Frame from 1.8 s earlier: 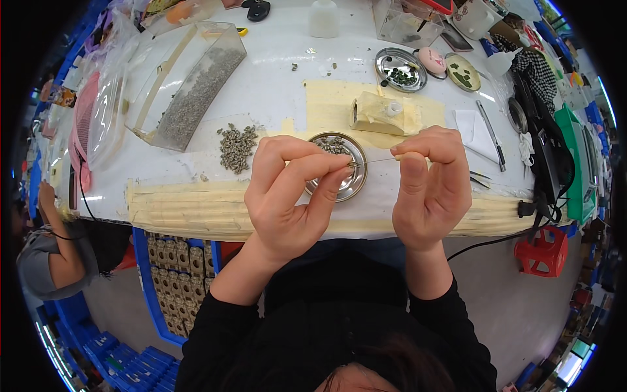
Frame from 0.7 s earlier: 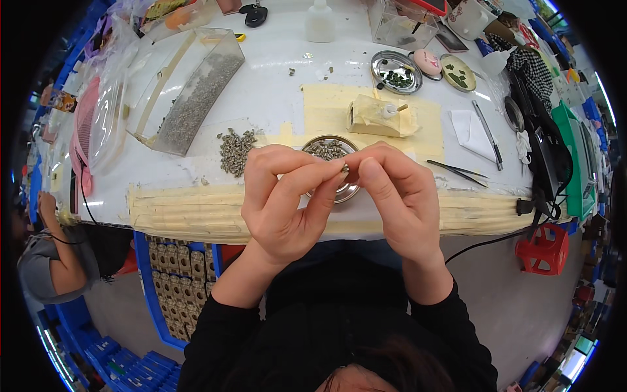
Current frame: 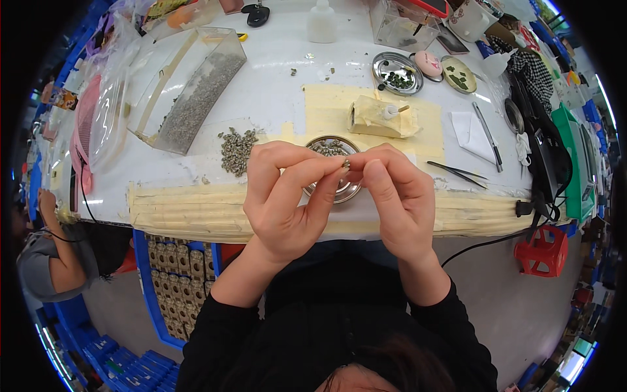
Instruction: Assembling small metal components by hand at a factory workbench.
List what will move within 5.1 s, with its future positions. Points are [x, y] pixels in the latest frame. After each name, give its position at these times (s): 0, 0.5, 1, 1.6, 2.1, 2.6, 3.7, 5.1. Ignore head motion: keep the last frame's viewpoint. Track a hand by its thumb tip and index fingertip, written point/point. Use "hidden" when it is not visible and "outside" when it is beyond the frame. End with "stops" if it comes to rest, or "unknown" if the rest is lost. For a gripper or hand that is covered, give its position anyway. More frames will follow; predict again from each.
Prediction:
right hand: [357, 171]/[346, 161] [358, 172]/[348, 162] [364, 175]/[354, 160] [358, 180]/[353, 159] [354, 179]/[344, 162] [357, 179]/[352, 161] [355, 183]/[353, 160] [371, 184]/[350, 159]

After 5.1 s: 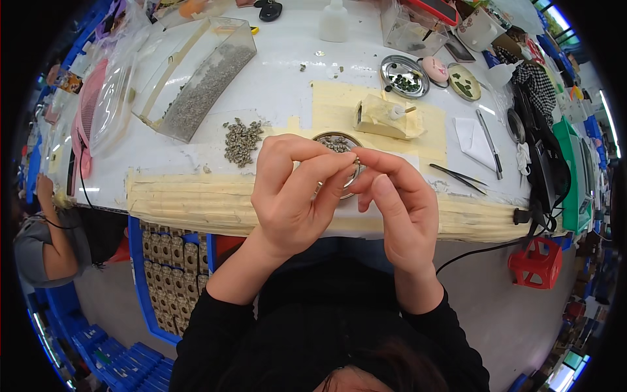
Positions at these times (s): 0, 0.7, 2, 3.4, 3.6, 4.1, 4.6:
right hand: [376, 181]/[356, 155] [353, 181]/[357, 152] [370, 167]/[364, 164] [362, 176]/[354, 157] [373, 176]/[364, 158] [366, 170]/[359, 158] [355, 174]/[360, 153]

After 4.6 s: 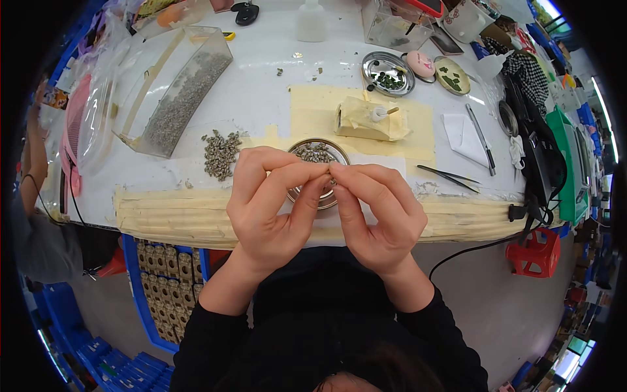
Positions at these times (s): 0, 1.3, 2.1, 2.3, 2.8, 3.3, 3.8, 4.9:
small metal piece with green stone: [329, 171] [339, 177] [337, 184] [341, 184] [339, 183] [332, 177] [335, 177] [336, 179]
left hand: [318, 176]/[319, 166] [328, 181]/[329, 173] [325, 190]/[327, 176] [323, 190]/[330, 177] [326, 191]/[329, 177] [320, 181]/[322, 170] [320, 186]/[327, 174] [322, 183]/[327, 172]
right hand: [336, 183]/[337, 162] [344, 184]/[338, 169] [336, 194]/[333, 178] [340, 195]/[339, 180] [336, 195]/[334, 171] [340, 195]/[338, 173] [348, 190]/[335, 172] [341, 189]/[331, 173]

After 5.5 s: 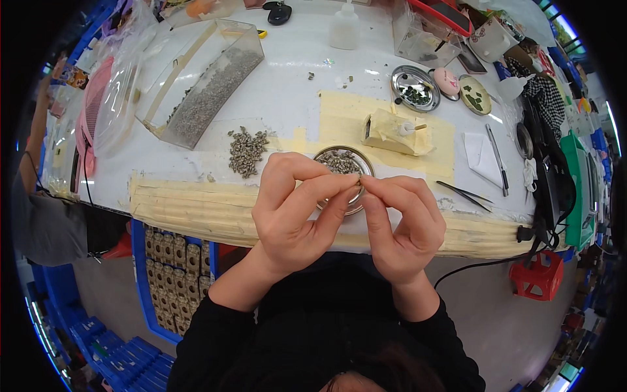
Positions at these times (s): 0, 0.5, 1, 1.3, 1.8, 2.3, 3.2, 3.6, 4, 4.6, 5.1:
small metal piece with green stone: [360, 182] [370, 192] [365, 186] [370, 188] [363, 187] [362, 181] [367, 186] [356, 180] stops
left hand: [345, 186]/[351, 177] [353, 196]/[362, 185] [352, 188]/[358, 178] [355, 190]/[362, 182] [350, 191]/[354, 180] [348, 185]/[352, 173] [352, 190]/[357, 178] [344, 185]/[346, 174] stops
right hand: [361, 195]/[368, 180] [372, 194]/[359, 191] [372, 187]/[366, 184] [372, 188]/[368, 188] [373, 185]/[360, 184] [374, 192]/[367, 177] [371, 189]/[366, 182] [365, 198]/[361, 175] [364, 198]/[358, 177] [373, 192]/[360, 180] [369, 194]/[361, 174]

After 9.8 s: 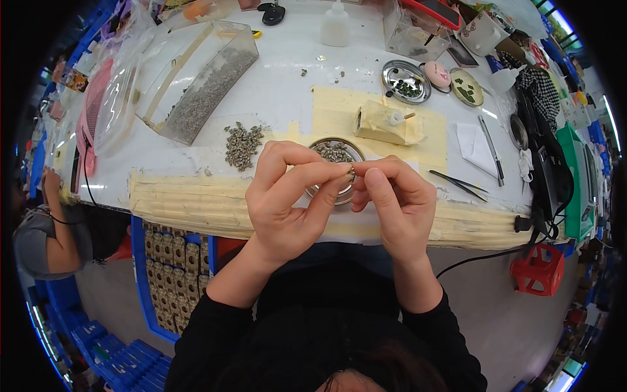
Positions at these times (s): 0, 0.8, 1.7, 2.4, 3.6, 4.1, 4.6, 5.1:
small metal piece with green stone: [351, 171] [350, 171] [349, 154] stops
glue needle with taped handle: [407, 117] [407, 117] [410, 120] [418, 116] [393, 151] [393, 152] [426, 119] [422, 145]
right hand: [365, 176]/[351, 168] [367, 180]/[355, 165] [414, 122]/[419, 112] [426, 121]/[432, 113] [392, 149]/[405, 145] [391, 149]/[404, 144] [432, 120]/[439, 120] [420, 143]/[430, 138]

